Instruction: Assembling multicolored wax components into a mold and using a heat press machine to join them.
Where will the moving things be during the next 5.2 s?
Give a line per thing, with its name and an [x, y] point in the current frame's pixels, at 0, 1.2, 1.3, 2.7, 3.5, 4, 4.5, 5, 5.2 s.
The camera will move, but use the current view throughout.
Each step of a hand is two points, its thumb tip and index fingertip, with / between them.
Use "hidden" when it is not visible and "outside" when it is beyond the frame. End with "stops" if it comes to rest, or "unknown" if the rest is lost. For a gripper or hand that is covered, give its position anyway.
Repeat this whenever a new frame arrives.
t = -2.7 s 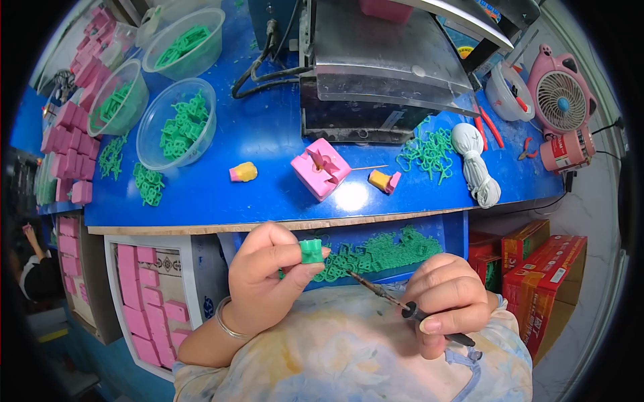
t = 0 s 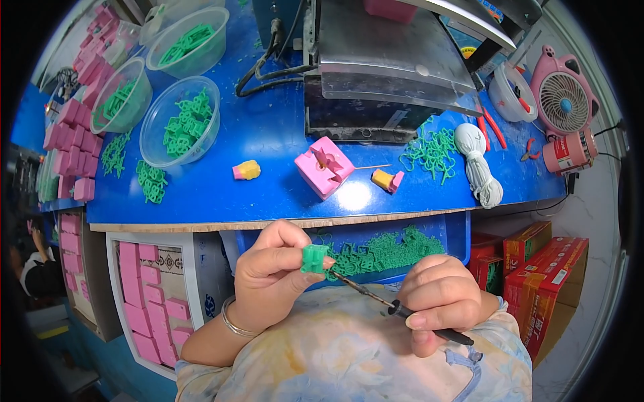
green wax ring pattern: [314, 258] [293, 236] [293, 235] [283, 233] [291, 242] [283, 226] [173, 127] hidden hidden
black-handled wax tool: [401, 309] [532, 174] [531, 170] [534, 177] stops
yellow and pink mold insert: [247, 171] [247, 171] [247, 171] [247, 171] [247, 171] [247, 171] [247, 171] [256, 184] [302, 244]
yellow and pink mold insert: [387, 180] [387, 180] [387, 180] [387, 180] [387, 180] [387, 180] [387, 180] [379, 184] [350, 252]
left hand: [327, 279]/[327, 260] [302, 241]/[300, 236] [301, 240]/[300, 236] [298, 254]/[293, 231] [301, 248]/[299, 234] [295, 238]/[296, 226] [168, 150]/[159, 137] [255, 191]/[256, 175] [286, 230]/[296, 220]
right hand: [406, 329]/[408, 317] [526, 178]/[528, 168] [527, 183]/[527, 170] [306, 257]/[309, 259] [310, 247]/[319, 262] [302, 238]/[307, 257] [293, 262]/[311, 275] [389, 198]/[395, 180] [362, 262]/[364, 243]

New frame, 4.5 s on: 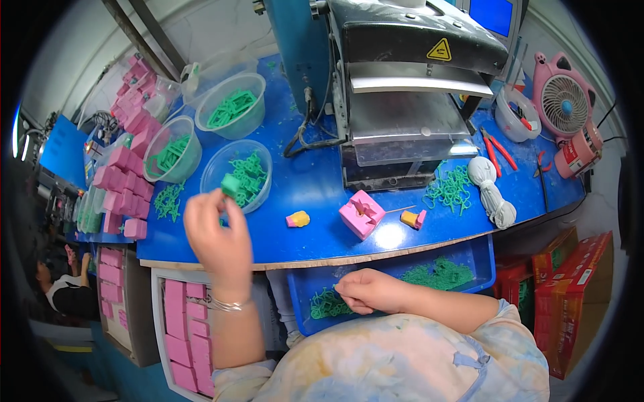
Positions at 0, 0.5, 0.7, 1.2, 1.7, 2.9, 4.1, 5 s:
pink rubber mold: [361, 214] [361, 214] [361, 214] [361, 214] [361, 214] [342, 223] [365, 259] [308, 266]
yellow and pink mold insert: [298, 219] [303, 230] [344, 275] [349, 286] [377, 286] hidden hidden hidden
yellow and pink mold insert: [413, 218] [404, 221] [383, 278] [368, 288] [384, 301] [353, 224] hidden hidden
clear plastic plate: [408, 129] [408, 129] [408, 129] [408, 129] [408, 129] [408, 129] [408, 129] [415, 158]
pink rubber mold: [391, 82] [391, 82] [391, 82] [391, 82] [391, 82] hidden hidden [401, 103]
left hand: [228, 203]/[220, 193] [303, 236]/[302, 223] [331, 265]/[338, 257] [358, 299]/[354, 277] [374, 303]/[361, 244] [358, 237]/[332, 196] [347, 280]/[358, 221] [304, 291]/[315, 236]
right hand: [336, 293]/[352, 303] [414, 232]/[417, 217] [394, 286]/[393, 269] [375, 300]/[372, 282] [389, 311]/[376, 274] [362, 253]/[364, 194] [373, 277]/[379, 247] [454, 186]/[414, 202]

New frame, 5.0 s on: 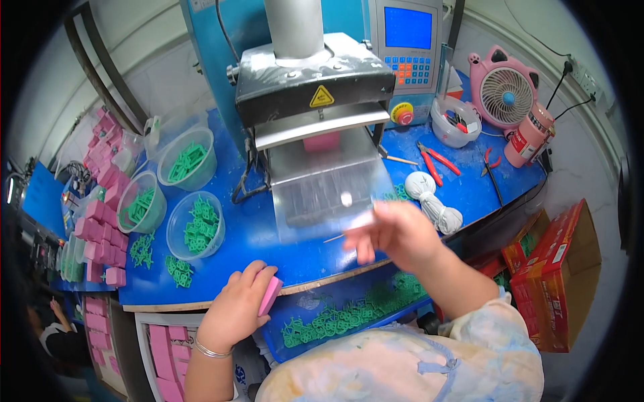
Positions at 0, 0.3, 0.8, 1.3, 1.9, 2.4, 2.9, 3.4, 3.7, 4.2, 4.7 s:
pink rubber mold: [268, 295] [231, 271] [260, 261] [320, 278] [320, 141] hidden hidden hidden hidden hidden hidden
clear plastic plate: [330, 189] [340, 266] [341, 252] [343, 274] [331, 197] [319, 156] [342, 145] [335, 150] [322, 168] stops
pink rubber mold: [322, 142] [338, 235] hidden hidden [267, 255] [273, 261] [190, 345] [200, 334] stops
pink rubber mold: hidden hidden hidden hidden [205, 374] [205, 374] [205, 374] [205, 374] [193, 361] [297, 266] [296, 258]
left hand: [269, 319]/[269, 268] [279, 300]/[218, 231] [291, 280]/[250, 246] [327, 292]/[326, 293] [279, 275]/[246, 251] [284, 275]/[246, 250] [202, 346]/[172, 340] [207, 358]/[191, 361] [209, 366]/[186, 360] [307, 287]/[292, 251] [294, 287]/[266, 256]
right hand: [376, 206]/[343, 227] [396, 294]/[350, 270] [384, 291]/[355, 261] [361, 316]/[335, 301] [403, 201]/[359, 178] [397, 160]/[377, 179] [416, 148]/[398, 165] [406, 149]/[391, 166] [338, 243]/[348, 252] [297, 296]/[293, 248] [319, 262]/[315, 238]

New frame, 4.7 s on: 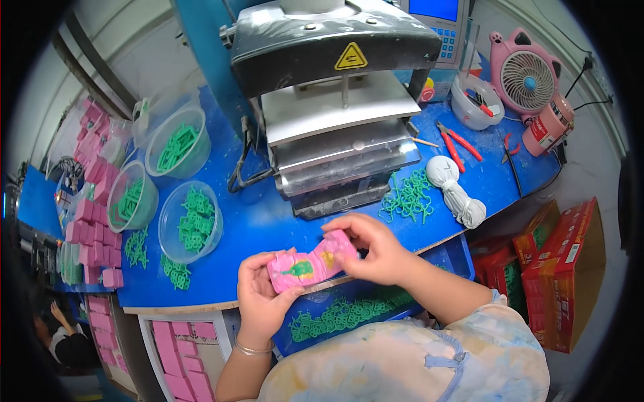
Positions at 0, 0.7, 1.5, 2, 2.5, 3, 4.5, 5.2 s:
pink rubber mold: [310, 263] [295, 271] [285, 252] stops
green wax ring pattern: [300, 268] [323, 268] [340, 292] [341, 305] [341, 308] [332, 325] [342, 327] [343, 323]
yellow and pink mold insert: hidden hidden [326, 301] [320, 312] [316, 320] [301, 333] [329, 335] [330, 332]
yellow and pink mold insert: hidden hidden [354, 285] [356, 303] [347, 306] [342, 319] [350, 318] [351, 315]
left hand: [306, 290]/[273, 255] [284, 285]/[279, 252] [346, 313]/[328, 280] [328, 317]/[308, 294] [329, 322]/[319, 309] [320, 336]/[311, 322] [323, 325]/[319, 348] [324, 320]/[314, 343]
right hand: [334, 260]/[328, 232] [318, 287]/[313, 249] [348, 287]/[307, 271] [353, 305]/[324, 276] [348, 323]/[335, 294] [331, 338]/[324, 316] [351, 337]/[344, 324] [357, 331]/[352, 315]

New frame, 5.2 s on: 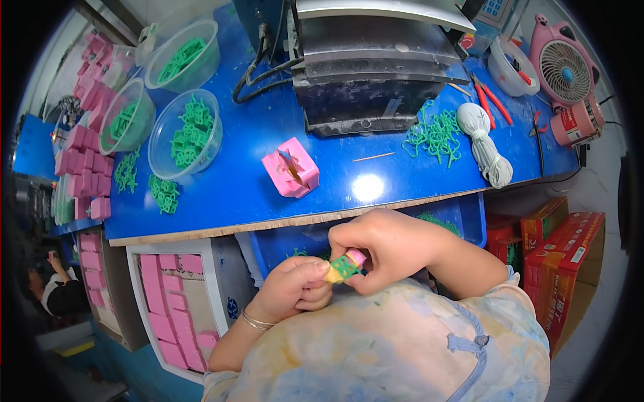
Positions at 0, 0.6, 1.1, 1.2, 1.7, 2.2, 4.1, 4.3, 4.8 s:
green wax ring pattern: [344, 267] [348, 235] [321, 250] [322, 250] [319, 250] [322, 250] [320, 258] [316, 263] [318, 271]
yellow and pink mold insert: [332, 274] [258, 180] stops
yellow and pink mold insert: [355, 258] [360, 243] [337, 248] [339, 248] [337, 247] [335, 239] [334, 251] [331, 257] [334, 266]
left hand: [322, 261]/[307, 287] [260, 233]/[278, 232] [313, 265]/[317, 239] [312, 264]/[315, 238] [311, 257]/[313, 237] [327, 263]/[313, 223] [327, 272]/[320, 241] [330, 281]/[321, 244] [330, 288]/[321, 259]
right hand: [359, 279]/[357, 258] [349, 212]/[335, 238] [335, 268]/[322, 235] [338, 273]/[322, 234] [334, 270]/[316, 231] [326, 248]/[330, 242] [335, 266]/[333, 232] [336, 271]/[327, 240] [339, 273]/[339, 254]

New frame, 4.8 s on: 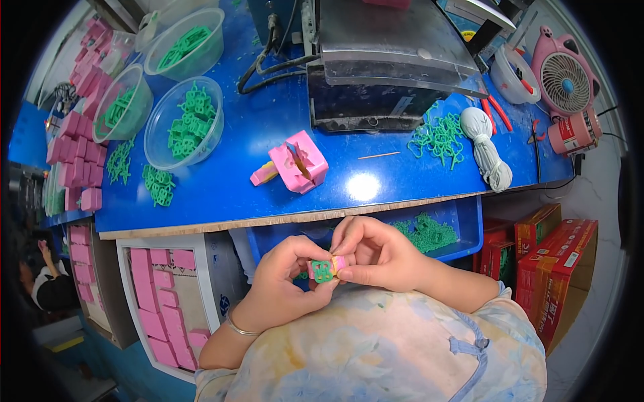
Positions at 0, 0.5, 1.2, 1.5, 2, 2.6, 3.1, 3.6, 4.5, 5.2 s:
green wax ring pattern: [321, 270] [279, 264] [293, 254] [303, 261] [241, 220] [165, 134] hidden hidden hidden hidden
yellow and pink mold insert: [264, 174] [264, 174] [264, 174] [264, 174] [264, 174] [264, 174] [264, 174] [270, 219] [318, 249] [353, 209]
yellow and pink mold insert: [339, 265] [362, 244] [354, 258] [350, 263] [346, 270] [336, 267] [337, 246] [344, 239] [337, 253] [349, 237]
left hand: [331, 288]/[325, 258] [296, 272]/[276, 247] [312, 272]/[303, 255] [312, 262]/[308, 249] [240, 208]/[234, 209] [167, 152]/[160, 150] [172, 149]/[163, 149] [270, 231]/[265, 219] [316, 259]/[308, 242] [301, 219]/[247, 172]
right hand: [343, 272]/[344, 253] [383, 230]/[368, 227] [319, 271]/[313, 269] [326, 265]/[332, 272] [312, 239]/[336, 258] [342, 250]/[325, 257] [356, 240]/[333, 236] [355, 255]/[354, 223] [342, 238]/[333, 247] [348, 244]/[354, 193]

